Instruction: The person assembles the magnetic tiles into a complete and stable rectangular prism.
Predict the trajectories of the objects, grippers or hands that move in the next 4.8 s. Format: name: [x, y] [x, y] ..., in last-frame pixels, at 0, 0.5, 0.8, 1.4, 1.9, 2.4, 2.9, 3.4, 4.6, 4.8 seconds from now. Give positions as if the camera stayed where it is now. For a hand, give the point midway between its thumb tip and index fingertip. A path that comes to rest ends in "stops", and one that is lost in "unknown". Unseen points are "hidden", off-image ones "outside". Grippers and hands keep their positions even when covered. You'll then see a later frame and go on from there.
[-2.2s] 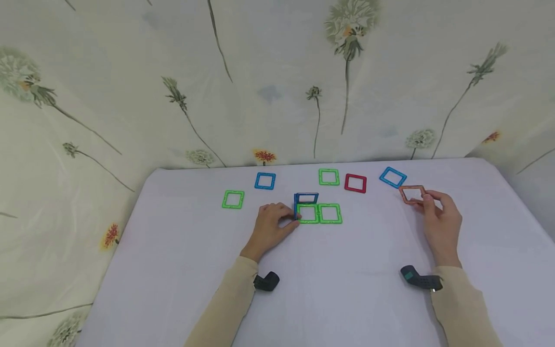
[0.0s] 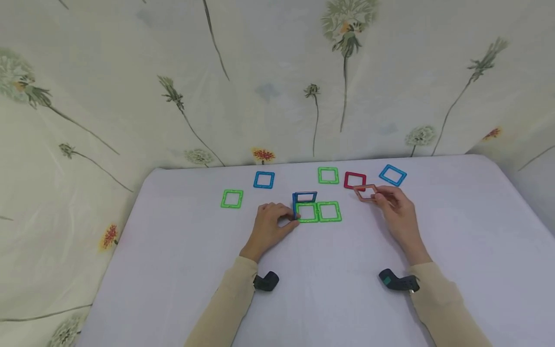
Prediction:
blue and orange square magnetic tile: [367, 193] [358, 192] [353, 192] [349, 192] [346, 193] [342, 194] [338, 195] [335, 195] [331, 196] [330, 196]
right hand: [383, 192] [375, 190] [370, 189] [365, 191] [362, 192] [358, 193] [355, 195] [353, 195] [348, 196] [347, 196]

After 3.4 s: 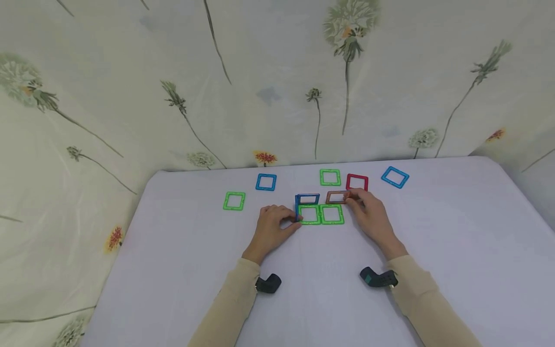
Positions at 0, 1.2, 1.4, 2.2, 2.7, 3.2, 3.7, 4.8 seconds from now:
right hand: [355, 197] [349, 199] [349, 199] [347, 200] [347, 199] [350, 197] [346, 193] [340, 188]

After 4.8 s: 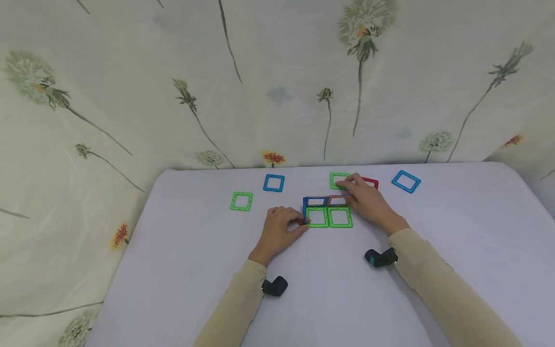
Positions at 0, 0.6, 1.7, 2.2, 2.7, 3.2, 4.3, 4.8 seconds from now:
green square magnetic tile: [341, 181] [344, 182] [360, 177] [364, 177] [367, 187] [367, 192] [365, 206] [367, 210]
right hand: [349, 190] [351, 190] [373, 174] [378, 175] [383, 183] [383, 187] [379, 198] [380, 203]

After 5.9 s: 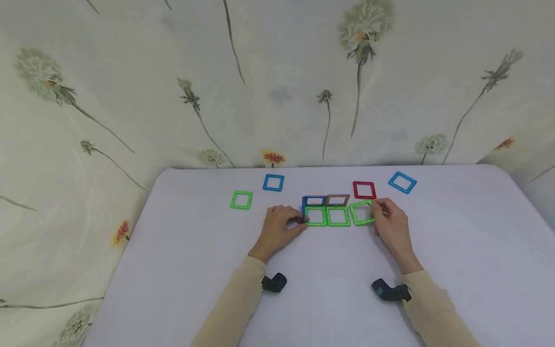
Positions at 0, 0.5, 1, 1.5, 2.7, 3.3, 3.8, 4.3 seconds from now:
green square magnetic tile: [362, 213] [361, 213] [361, 214] [361, 213] [358, 213] [357, 212] [355, 212] [351, 211]
right hand: [378, 201] [377, 201] [376, 201] [374, 201] [370, 201] [367, 201] stops

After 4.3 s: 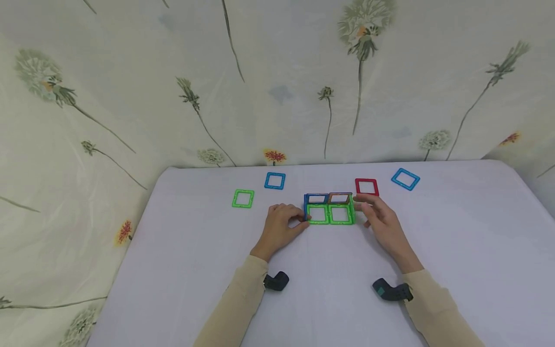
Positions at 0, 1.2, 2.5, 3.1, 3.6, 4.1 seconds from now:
right hand: [366, 201] [362, 203] [373, 197] [383, 199] [378, 194] [376, 195]

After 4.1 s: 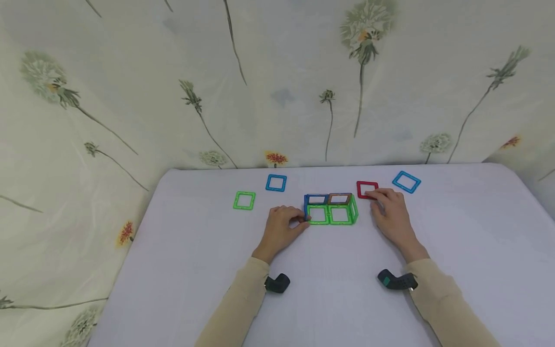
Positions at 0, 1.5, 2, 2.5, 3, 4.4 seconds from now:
red and green square magnetic tile: [369, 190] [386, 189] [386, 186] [383, 186] [382, 185] [366, 192]
right hand: [376, 198] [392, 191] [397, 189] [399, 187] [400, 185] [385, 189]

